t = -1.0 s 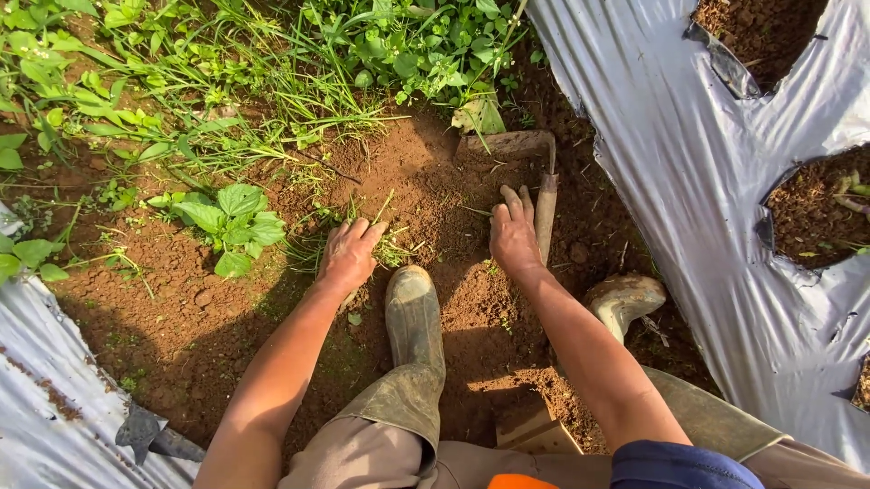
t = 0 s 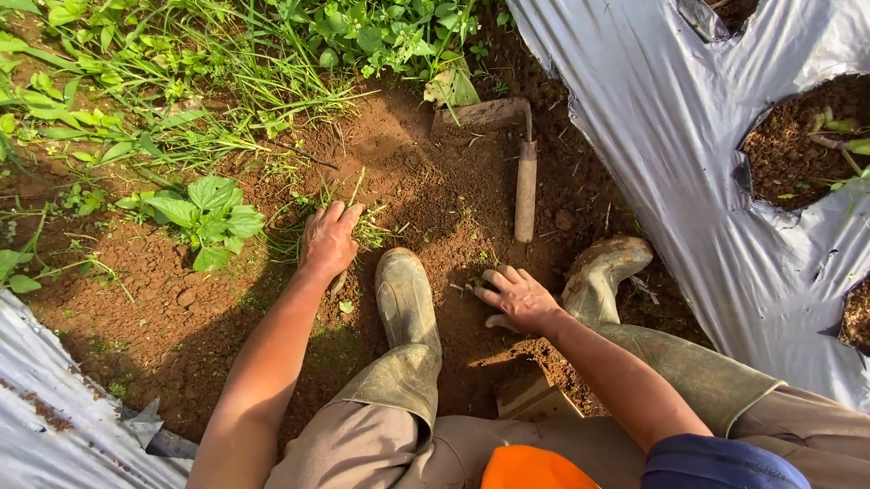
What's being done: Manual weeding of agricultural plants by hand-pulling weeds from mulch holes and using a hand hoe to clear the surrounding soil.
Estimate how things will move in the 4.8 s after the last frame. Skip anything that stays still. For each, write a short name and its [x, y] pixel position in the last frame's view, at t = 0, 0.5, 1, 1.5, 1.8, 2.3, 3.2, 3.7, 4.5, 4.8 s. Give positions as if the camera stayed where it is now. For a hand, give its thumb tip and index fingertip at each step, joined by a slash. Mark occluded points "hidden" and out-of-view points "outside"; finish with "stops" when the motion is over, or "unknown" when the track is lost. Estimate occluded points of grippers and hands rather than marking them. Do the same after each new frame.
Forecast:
bunch of green weeds: [340, 231] [339, 231] [347, 232] [338, 227] [326, 228] [326, 228] [310, 228] [311, 222] [362, 202] [358, 213]
left hand: [348, 244]/[357, 210] [341, 243]/[348, 211] [351, 245]/[371, 210] [341, 225]/[353, 220] [323, 224]/[334, 214] [322, 227]/[333, 213] [305, 235]/[310, 208] [307, 232]/[312, 207] [359, 215]/[365, 184] [358, 225]/[363, 196]
right hand: [488, 325]/[478, 292] [464, 211]/[462, 199] [454, 189]/[448, 179] [456, 238]/[449, 229] [443, 239]/[435, 233] [465, 235]/[468, 235] [447, 211]/[421, 218] [489, 243]/[483, 232] [482, 194]/[482, 181] [490, 178]/[491, 178]

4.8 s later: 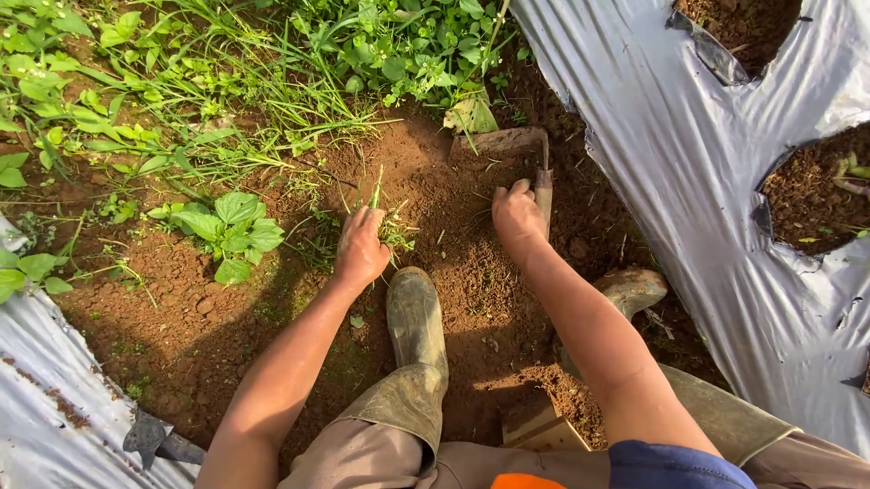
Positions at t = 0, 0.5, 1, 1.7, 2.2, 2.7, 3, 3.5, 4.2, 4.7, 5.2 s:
bunch of green weeds: [375, 234] [374, 237] [377, 239] [378, 238] [374, 240] [408, 245] [511, 237] outside outside outside outside
hand hoe with wooden handle: [544, 179] [544, 179] [560, 179] [559, 180] [559, 182] [565, 186] stops
left hand: [374, 246]/[382, 217] [371, 247]/[378, 217] [374, 249]/[380, 219] [373, 249]/[382, 218] [371, 251]/[382, 223] [393, 256]/[406, 223] [463, 254]/[482, 196] outside outside outside [796, 468]/[771, 430]
right hand: [506, 205]/[508, 204] [500, 229]/[495, 233] [530, 219]/[532, 205] [521, 223]/[521, 214] [499, 217]/[499, 205] [472, 257]/[474, 245] [523, 242]/[520, 221] [843, 392]/outside outside outside outside

